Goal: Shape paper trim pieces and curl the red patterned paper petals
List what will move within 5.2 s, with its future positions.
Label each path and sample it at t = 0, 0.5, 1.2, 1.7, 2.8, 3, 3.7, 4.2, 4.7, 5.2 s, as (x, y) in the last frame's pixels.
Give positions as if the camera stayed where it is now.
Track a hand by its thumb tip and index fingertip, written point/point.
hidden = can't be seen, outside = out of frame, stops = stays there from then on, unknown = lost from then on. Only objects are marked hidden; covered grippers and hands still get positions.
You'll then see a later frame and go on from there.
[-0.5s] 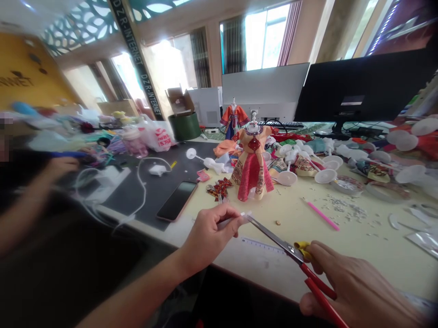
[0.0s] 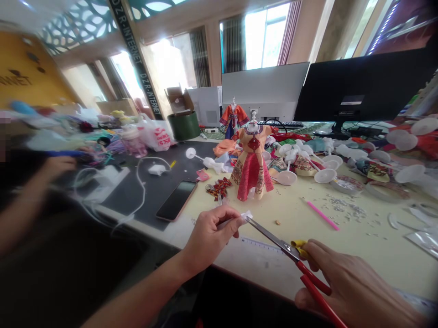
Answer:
red and yellow handled scissors: (295, 254) (292, 251) (289, 251) (286, 252) (287, 252) (287, 252) (294, 247) (289, 250) (291, 255) (286, 258)
thin roll of white tape: (229, 221) (237, 220) (242, 220) (241, 219) (241, 221) (241, 221) (187, 191) (183, 186) (201, 193) (201, 193)
small snippet of white tape: hidden hidden hidden (246, 206) (247, 206) (247, 205) (253, 206) (246, 220) (243, 228) (236, 223)
left hand: (245, 219)/(241, 225) (247, 214)/(245, 222) (245, 213)/(244, 220) (244, 211)/(242, 219) (244, 211)/(241, 219) (244, 212)/(241, 220) (189, 190)/(180, 166) (186, 192)/(190, 177) (228, 212)/(229, 216) (236, 220)/(234, 225)
right hand: (298, 289)/(308, 277) (289, 279)/(305, 275) (288, 280)/(301, 280) (285, 282)/(297, 285) (286, 282)/(296, 281) (283, 282)/(295, 286) (287, 269)/(307, 265) (288, 271)/(302, 258) (288, 273)/(302, 258) (288, 271)/(298, 260)

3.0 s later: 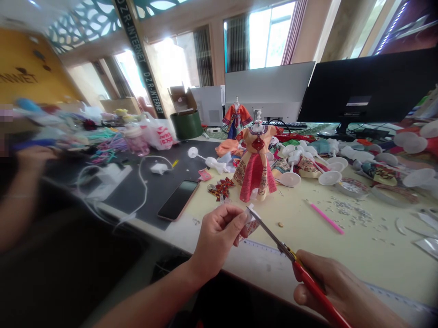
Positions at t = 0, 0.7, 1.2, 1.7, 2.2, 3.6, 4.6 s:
red and yellow handled scissors: (291, 256) (298, 250) (292, 253) (295, 259) (289, 262) (283, 264) (283, 264)
thin roll of white tape: (244, 222) (189, 190) (185, 186) (203, 193) stops
small snippet of white tape: (250, 207) (256, 207) (248, 221) (246, 230) (239, 225) (289, 210) (281, 221)
left hand: (247, 214)/(244, 222) (192, 190)/(183, 166) (188, 192)/(192, 177) (230, 213)/(232, 217) (239, 221)/(237, 226) (285, 213)/(292, 207) (277, 220)/(279, 225)
right hand: (287, 287)/(299, 292) (291, 273)/(312, 269) (291, 275)/(306, 262) (292, 278)/(306, 262) (292, 275)/(302, 264) (294, 210)/(290, 211) (286, 220)/(287, 227)

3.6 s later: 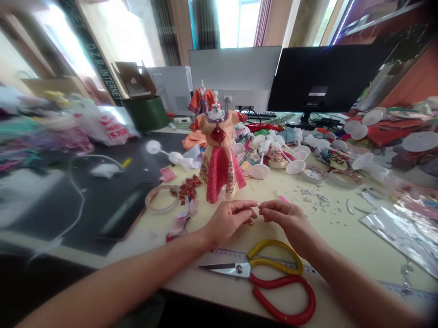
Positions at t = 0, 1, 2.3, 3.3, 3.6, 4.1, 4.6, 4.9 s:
small snippet of white tape: (257, 210) (250, 220) (250, 221) hidden hidden hidden (251, 219) (252, 220)
left hand: (253, 213)/(260, 205) (246, 220)/(248, 225) (247, 218)/(246, 223) (247, 218)/(246, 223) (247, 219)/(247, 223) (248, 219)/(246, 222) (246, 218)/(248, 219) (252, 225)/(251, 223)
right hand: (262, 209)/(258, 209) (255, 219)/(256, 226) (258, 221)/(258, 227) (258, 221)/(258, 226) (259, 221)/(256, 216) (259, 220)/(255, 216) (259, 217)/(255, 216) (259, 212)/(257, 212)

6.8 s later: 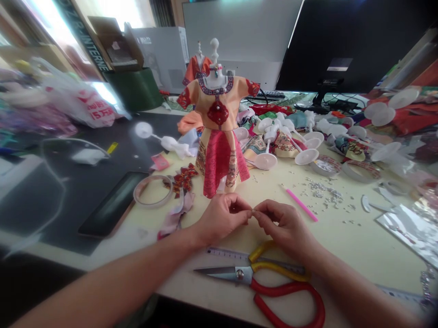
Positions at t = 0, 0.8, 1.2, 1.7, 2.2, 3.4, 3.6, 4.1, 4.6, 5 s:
left hand: (255, 214)/(251, 213) (255, 214)/(251, 216) (254, 216)/(253, 216) (256, 215)/(250, 215) (256, 215)/(250, 215) (257, 215)/(252, 216) (256, 216)/(251, 217) (259, 211)/(261, 204) (261, 213)/(262, 206) (258, 207)/(259, 205)
right hand: (254, 213)/(253, 222) (253, 214)/(255, 225) (255, 215)/(258, 226) (255, 218)/(253, 224) (257, 221)/(254, 226) (253, 217)/(253, 225) (255, 218)/(252, 224) (259, 208)/(260, 219) (259, 207)/(261, 219) (259, 202)/(259, 217)

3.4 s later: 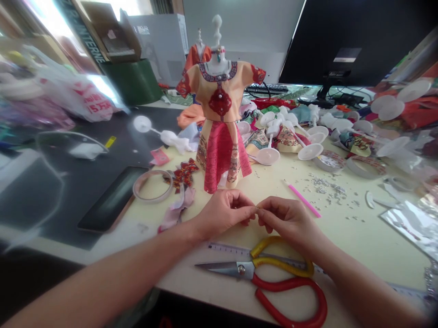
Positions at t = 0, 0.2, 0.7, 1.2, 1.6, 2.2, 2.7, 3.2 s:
tiny gold ornament: (257, 210) (255, 211) (259, 205) (259, 202) (258, 200) (258, 199) (258, 205) (254, 204)
left hand: (259, 210)/(254, 212) (258, 212)/(253, 212) (262, 207)/(264, 199) (264, 208)/(265, 202) (261, 202)/(261, 200) (263, 202)/(256, 203) (257, 207)/(268, 197) (255, 204)/(266, 195)
right hand: (255, 212)/(255, 220) (257, 214)/(254, 220) (261, 204)/(263, 214) (262, 202)/(263, 215) (262, 198)/(261, 213) (260, 199)/(256, 208) (265, 197)/(260, 208) (258, 203)/(250, 202)

